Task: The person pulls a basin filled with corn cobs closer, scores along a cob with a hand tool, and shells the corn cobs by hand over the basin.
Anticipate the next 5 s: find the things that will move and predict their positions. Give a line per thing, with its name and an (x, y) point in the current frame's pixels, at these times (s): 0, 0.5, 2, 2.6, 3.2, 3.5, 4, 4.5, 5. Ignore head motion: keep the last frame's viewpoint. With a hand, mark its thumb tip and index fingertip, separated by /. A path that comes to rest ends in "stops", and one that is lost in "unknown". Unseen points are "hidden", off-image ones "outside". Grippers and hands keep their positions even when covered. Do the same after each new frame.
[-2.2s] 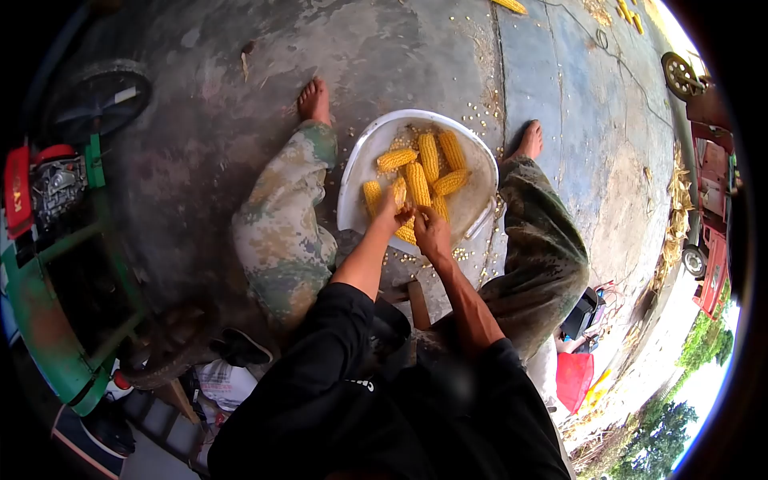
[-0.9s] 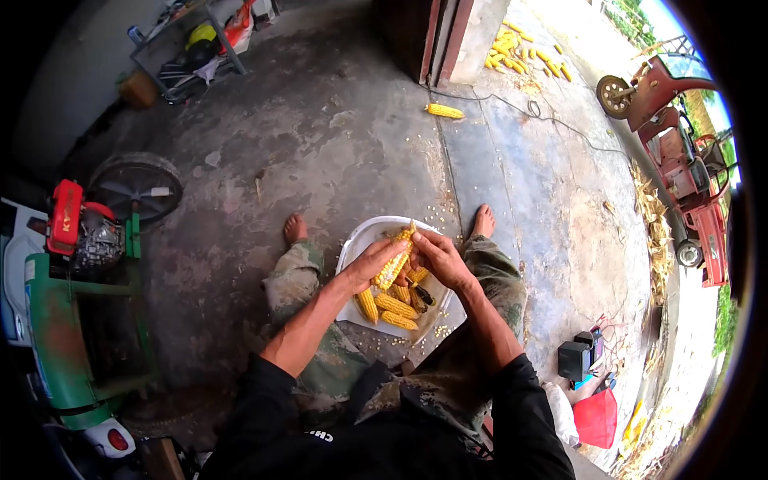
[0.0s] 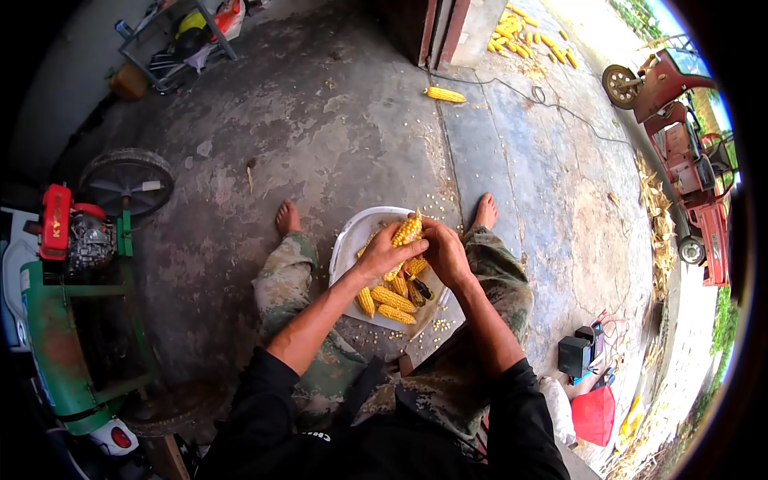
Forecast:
left hand: (422, 241)/(420, 231) (417, 236)/(421, 231) (408, 232)/(413, 231) (411, 244)/(406, 241) (411, 244)/(413, 235) (413, 246)/(403, 230) (404, 236)/(414, 234) (408, 239)/(408, 232) (405, 228)/(406, 231)
right hand: (430, 229)/(411, 221) (425, 229)/(413, 224) (424, 232)/(410, 227) (415, 234)/(406, 236) (418, 230)/(408, 237) (420, 235)/(410, 235) (423, 231)/(409, 229) (417, 231)/(404, 233) (419, 232)/(402, 240)

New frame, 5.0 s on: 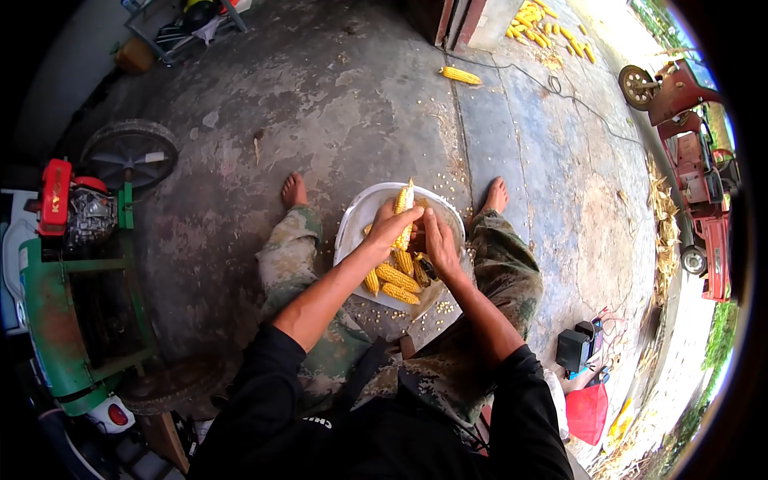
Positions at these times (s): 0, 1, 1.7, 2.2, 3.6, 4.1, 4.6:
left hand: (419, 205)/(418, 209) (400, 188)/(415, 201) (401, 188)/(413, 202) (400, 186)/(410, 196) (404, 196)/(405, 198) (395, 187)/(407, 200) (395, 189)/(402, 201)
right hand: (432, 211)/(414, 217) (428, 210)/(406, 231) (423, 211)/(409, 235) (418, 214)/(410, 221) (427, 214)/(417, 218) (424, 212)/(411, 223) (408, 224)/(407, 231)

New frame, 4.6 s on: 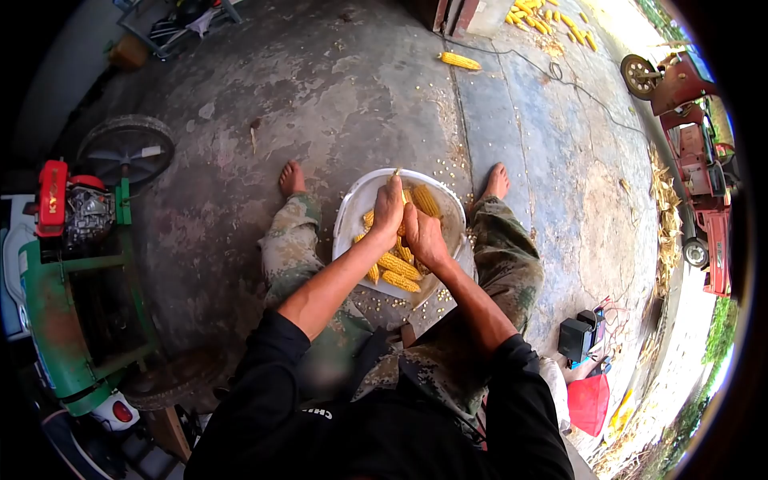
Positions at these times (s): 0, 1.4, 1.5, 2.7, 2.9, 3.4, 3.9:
partly shelled yellow corn cob: (400, 208) (408, 218) (407, 219) (405, 220) (404, 218) (404, 219) (411, 223)
left hand: (393, 175)/(400, 187) (406, 188)/(415, 192) (407, 190)/(414, 193) (415, 204)/(413, 198) (418, 206)/(413, 199) (416, 213)/(405, 195) (421, 206)/(426, 195)
right hand: (407, 210)/(405, 217) (421, 201)/(414, 217) (420, 201)/(412, 217) (425, 198)/(411, 214) (427, 195)/(411, 213) (426, 200)/(412, 214) (433, 194)/(417, 207)

